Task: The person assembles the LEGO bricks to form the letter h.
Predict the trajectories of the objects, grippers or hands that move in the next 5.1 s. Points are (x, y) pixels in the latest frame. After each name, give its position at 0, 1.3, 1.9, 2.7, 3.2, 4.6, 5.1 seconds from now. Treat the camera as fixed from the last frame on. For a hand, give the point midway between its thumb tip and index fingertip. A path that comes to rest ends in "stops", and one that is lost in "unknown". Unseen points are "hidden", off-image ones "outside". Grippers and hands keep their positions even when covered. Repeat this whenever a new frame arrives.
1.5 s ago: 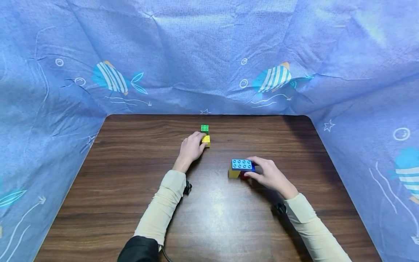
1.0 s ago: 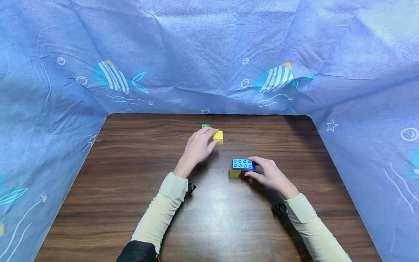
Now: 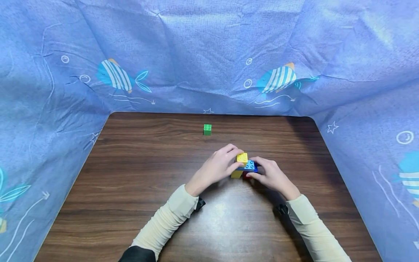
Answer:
left hand: (245, 160) (245, 163) (244, 162) (243, 163) (244, 163) (210, 126) (210, 128)

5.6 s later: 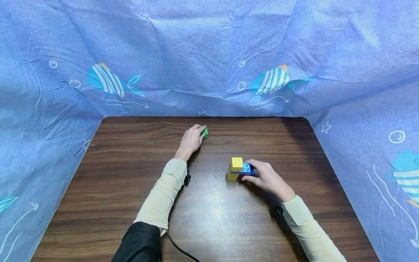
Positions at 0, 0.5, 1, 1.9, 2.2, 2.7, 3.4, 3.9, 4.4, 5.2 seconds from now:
green square LEGO brick: (205, 133) (216, 126) (234, 137) (240, 158) stops
left hand: (205, 129) (217, 122) (235, 136) (242, 159) (242, 158) (241, 159) (243, 159) (243, 159) (236, 160) (232, 169)

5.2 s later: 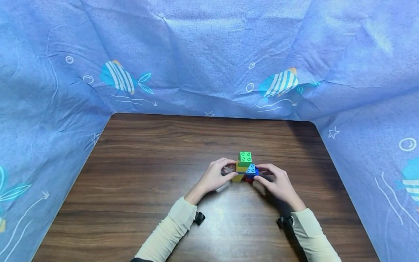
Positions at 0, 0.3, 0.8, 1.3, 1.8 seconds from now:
yellow square LEGO brick: (241, 168) (241, 168) (238, 165) (224, 151) (215, 153)
green square LEGO brick: (245, 159) (245, 159) (242, 154) (226, 138) (216, 143)
blue, yellow and red LEGO arch: (246, 173) (246, 173) (242, 173) (229, 168) (222, 171)
left hand: (238, 169) (238, 169) (234, 166) (221, 157) (214, 162)
right hand: (257, 173) (257, 173) (253, 171) (240, 164) (230, 165)

